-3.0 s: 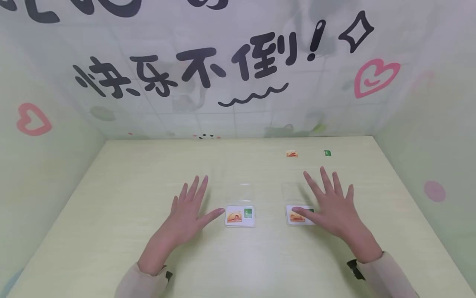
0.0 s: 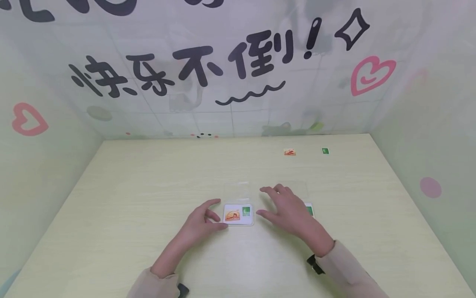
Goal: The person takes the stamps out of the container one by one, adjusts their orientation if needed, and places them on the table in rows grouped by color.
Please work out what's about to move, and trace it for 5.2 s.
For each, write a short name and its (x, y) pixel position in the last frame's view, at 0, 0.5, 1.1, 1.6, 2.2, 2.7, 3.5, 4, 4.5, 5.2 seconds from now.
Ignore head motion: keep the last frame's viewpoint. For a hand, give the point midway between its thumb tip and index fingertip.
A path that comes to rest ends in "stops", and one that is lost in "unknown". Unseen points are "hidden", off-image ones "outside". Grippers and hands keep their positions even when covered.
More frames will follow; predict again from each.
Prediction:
right hand: (253, 202) (247, 209) (241, 213) (235, 213) (233, 214) (232, 216) (230, 216) (230, 215) (232, 213) (233, 211)

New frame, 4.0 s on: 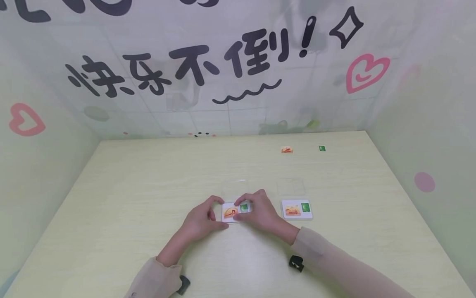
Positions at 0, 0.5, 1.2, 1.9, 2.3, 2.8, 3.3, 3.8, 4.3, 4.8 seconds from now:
orange stamp: (231, 213) (232, 210) (235, 209) (239, 205) (241, 203) (243, 199) (246, 192) (252, 185) (253, 180) (255, 176)
right hand: (228, 213) (230, 211) (231, 208) (237, 205) (239, 203) (240, 198) (244, 192) (249, 184) (251, 180) (253, 176)

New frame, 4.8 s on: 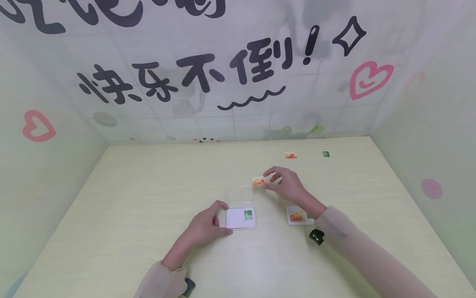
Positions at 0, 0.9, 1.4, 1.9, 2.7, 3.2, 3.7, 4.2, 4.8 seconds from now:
orange stamp: (259, 181) (263, 177) (266, 174) (267, 171) (271, 166) (273, 163) (274, 160) (275, 157) (276, 156)
right hand: (257, 181) (261, 177) (264, 173) (266, 170) (269, 165) (271, 162) (272, 160) (273, 156) (274, 155)

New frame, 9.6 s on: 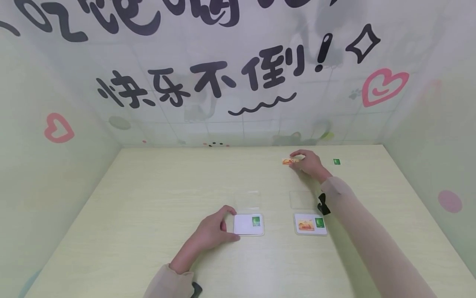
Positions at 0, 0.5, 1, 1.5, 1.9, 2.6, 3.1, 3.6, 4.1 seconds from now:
right hand: (284, 160) (284, 160) (281, 159) (279, 163) (275, 168) (271, 177) (268, 185) (266, 192) (262, 199)

